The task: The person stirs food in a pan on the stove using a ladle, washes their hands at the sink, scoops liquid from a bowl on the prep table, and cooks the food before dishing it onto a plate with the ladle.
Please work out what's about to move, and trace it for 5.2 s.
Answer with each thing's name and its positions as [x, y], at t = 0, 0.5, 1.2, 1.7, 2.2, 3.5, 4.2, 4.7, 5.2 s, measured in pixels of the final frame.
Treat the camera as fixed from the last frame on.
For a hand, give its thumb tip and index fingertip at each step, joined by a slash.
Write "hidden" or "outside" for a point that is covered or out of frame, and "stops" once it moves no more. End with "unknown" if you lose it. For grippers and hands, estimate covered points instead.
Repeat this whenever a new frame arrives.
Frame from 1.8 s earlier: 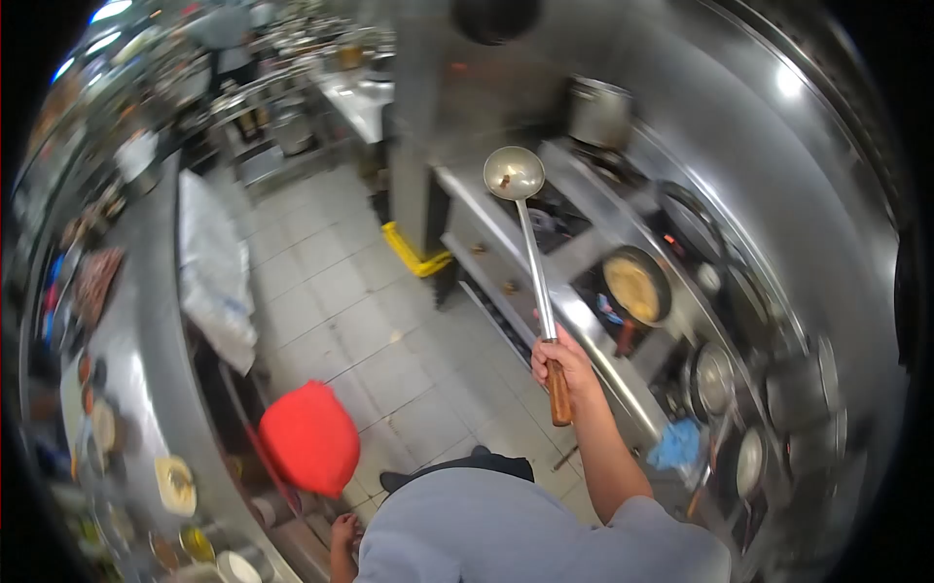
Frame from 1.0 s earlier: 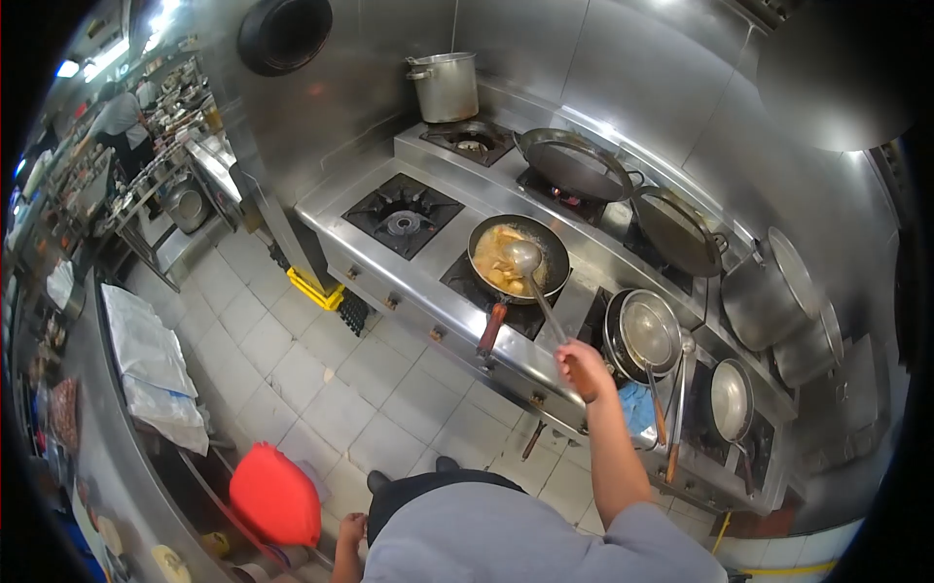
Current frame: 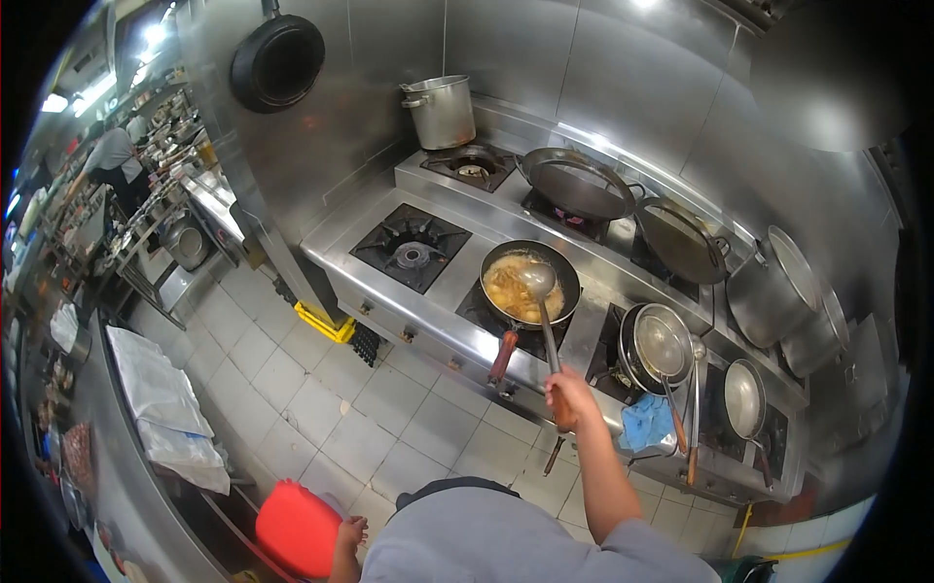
steel ladle with wooden handle: [549, 335] [542, 341] [563, 343] [567, 347] [574, 341] [566, 345] [562, 349] [560, 358] [546, 334]
right hand: [549, 372]/[551, 372] [545, 375]/[545, 371] [564, 381]/[570, 356] [565, 386]/[571, 364] [573, 384]/[582, 357] [566, 392]/[575, 363] [564, 401]/[570, 370] [574, 410]/[575, 376] [555, 378]/[558, 347]

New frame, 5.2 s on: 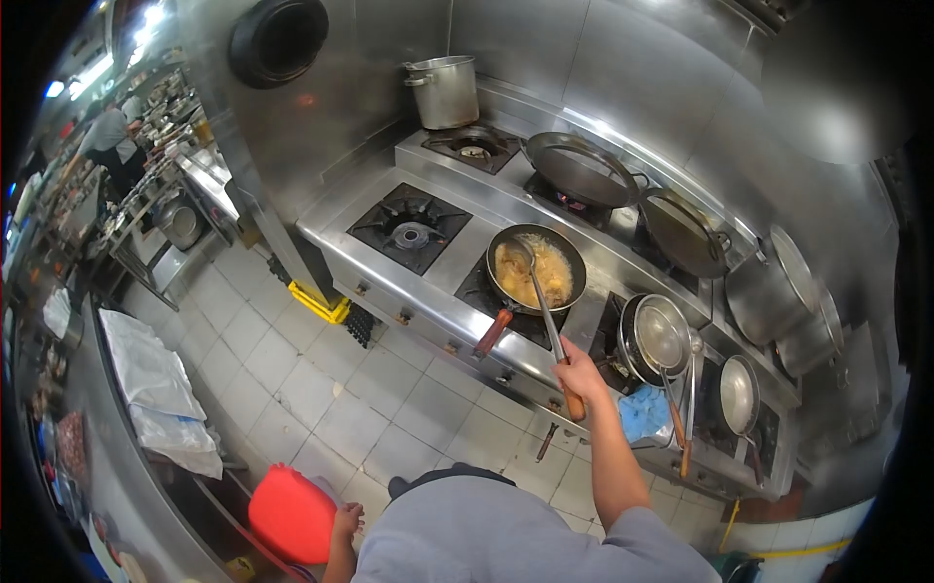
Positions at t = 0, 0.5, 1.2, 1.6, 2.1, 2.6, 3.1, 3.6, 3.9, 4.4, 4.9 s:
steel ladle with wooden handle: [549, 321] [577, 338] [566, 333] [588, 317] [583, 321] [560, 346] [561, 345] [549, 336] [554, 324] [570, 307] [556, 342]
right hand: [557, 366]/[561, 335] [585, 392]/[593, 357] [569, 388]/[580, 358] [580, 383]/[596, 351] [576, 388]/[590, 354] [569, 393]/[569, 364] [566, 393]/[568, 364] [568, 361]/[564, 354] [565, 352]/[563, 345] [568, 355]/[575, 326] [561, 391]/[564, 364]

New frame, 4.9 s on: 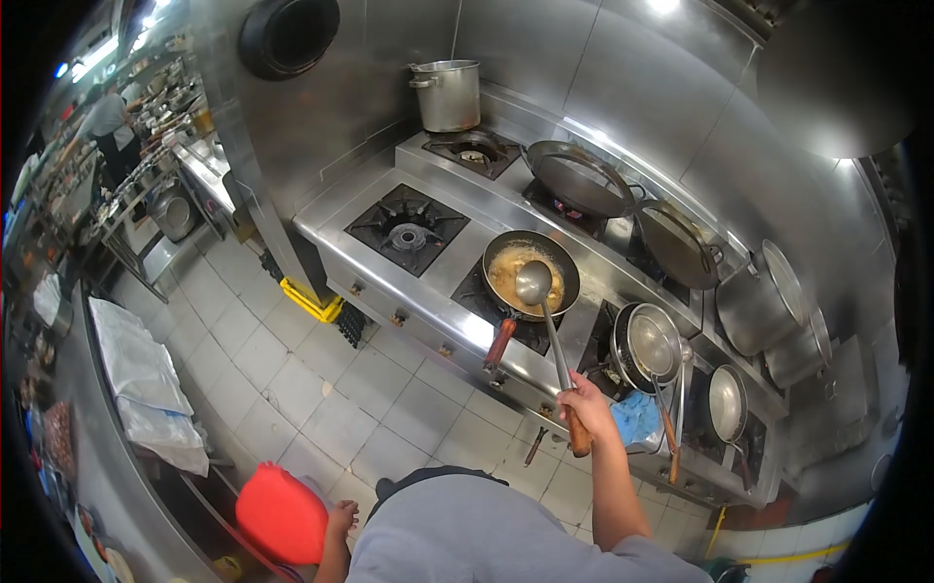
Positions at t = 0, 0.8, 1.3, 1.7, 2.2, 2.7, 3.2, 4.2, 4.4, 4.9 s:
steel ladle with wooden handle: [556, 347] [542, 339] [503, 329] [392, 354] [306, 415] [266, 445] [256, 456] [285, 397] [306, 398] [338, 419]
left hand: [357, 499]/[354, 497] [408, 458]/[417, 458] [507, 423]/[505, 414] [387, 484]/[384, 460] [336, 529]/[331, 507] [309, 565]/[303, 544] [313, 572]/[304, 551] [356, 478]/[355, 473] [355, 504]/[350, 501] [327, 545]/[331, 551]
right hand: [560, 394]/[562, 368] [546, 379]/[545, 361] [488, 388]/[492, 357] [451, 334]/[446, 294] [356, 343]/[337, 308] [248, 495]/[180, 463] unknown

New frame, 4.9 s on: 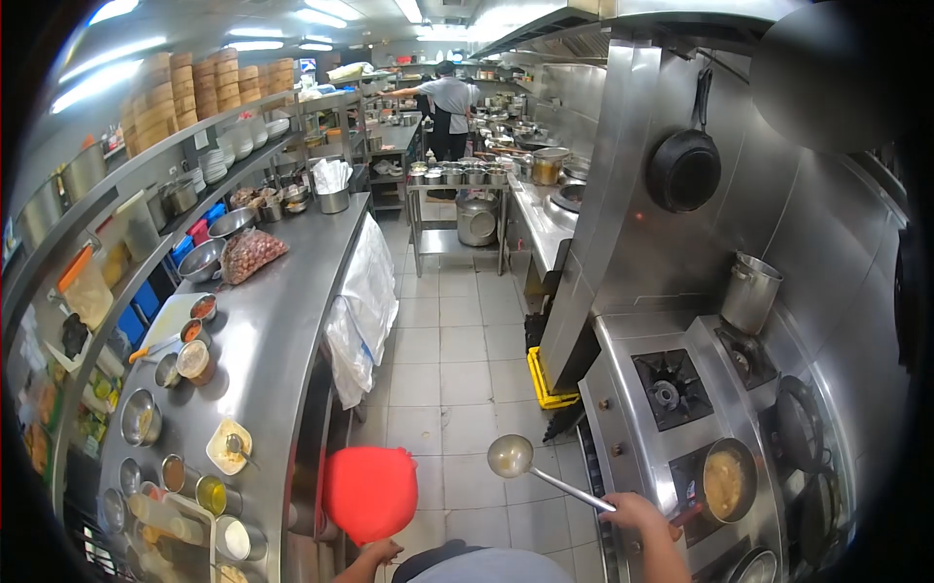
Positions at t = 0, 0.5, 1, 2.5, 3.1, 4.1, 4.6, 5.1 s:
steel ladle with wooden handle: [563, 487] [571, 491] [724, 486] [732, 539] [725, 542] [727, 542] stops
left hand: [407, 545]/[400, 550] [435, 530]/[428, 531] [429, 543]/[421, 546] [471, 546]/[465, 542] stops
right hand: [597, 515]/[604, 505] [581, 541]/[582, 537] [705, 529]/[713, 509] [710, 566]/[726, 551] [706, 564]/[725, 551] [707, 561]/[725, 551] [721, 555]/[720, 551] [710, 559]/[724, 550]

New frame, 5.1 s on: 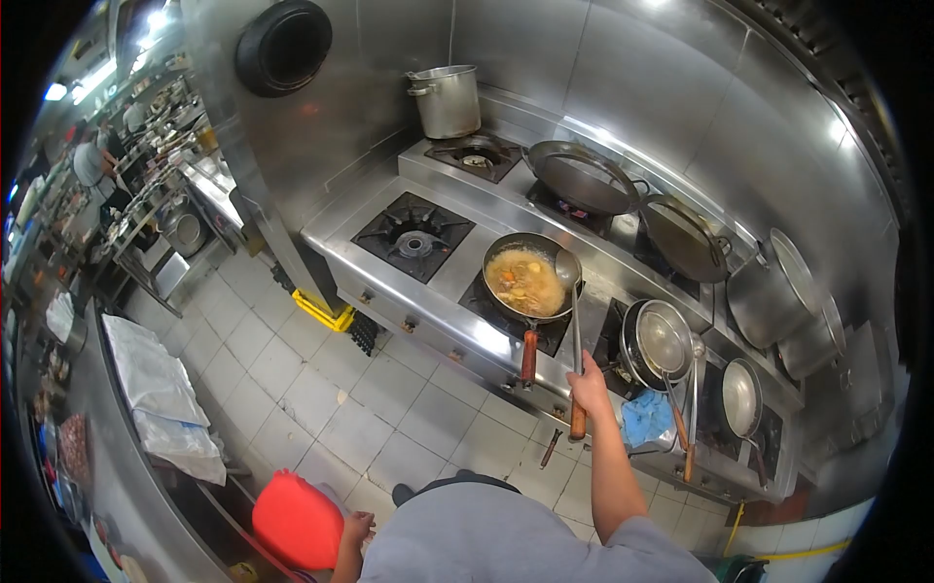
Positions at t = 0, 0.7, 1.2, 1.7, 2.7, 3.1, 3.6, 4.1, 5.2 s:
steel ladle with wooden handle: [576, 335] [553, 333] [566, 341] [571, 345] [507, 314] [577, 323] [568, 348] [577, 342] [574, 344]
right hand: [570, 371]/[582, 350] [558, 368]/[556, 357] [567, 371]/[567, 363] [565, 387]/[578, 356] [495, 364]/[497, 348] [562, 364]/[566, 347] [558, 381]/[561, 379] [564, 379]/[575, 361] [564, 378]/[567, 370]

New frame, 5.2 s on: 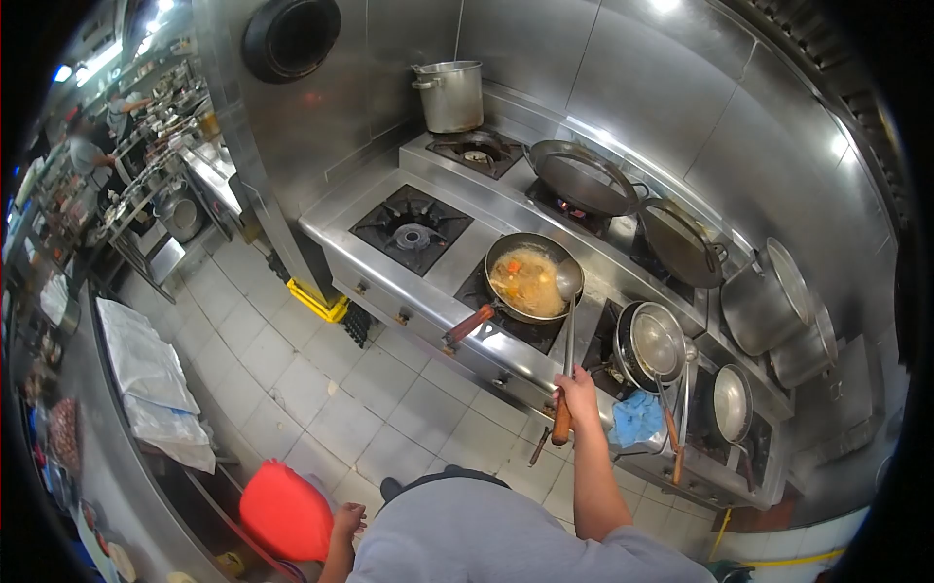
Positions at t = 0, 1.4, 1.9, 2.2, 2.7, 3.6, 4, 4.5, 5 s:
steel ladle with wooden handle: [569, 341] [549, 347] [555, 341] [560, 336] [569, 338] [574, 333] [569, 330] [536, 340] [574, 338]
right hand: [557, 374]/[561, 367] [562, 393]/[557, 373] [553, 379]/[552, 365] [553, 374]/[554, 358] [563, 375]/[566, 356] [563, 369]/[567, 352] [561, 363]/[566, 346] [542, 378]/[547, 351] [565, 375]/[575, 352]

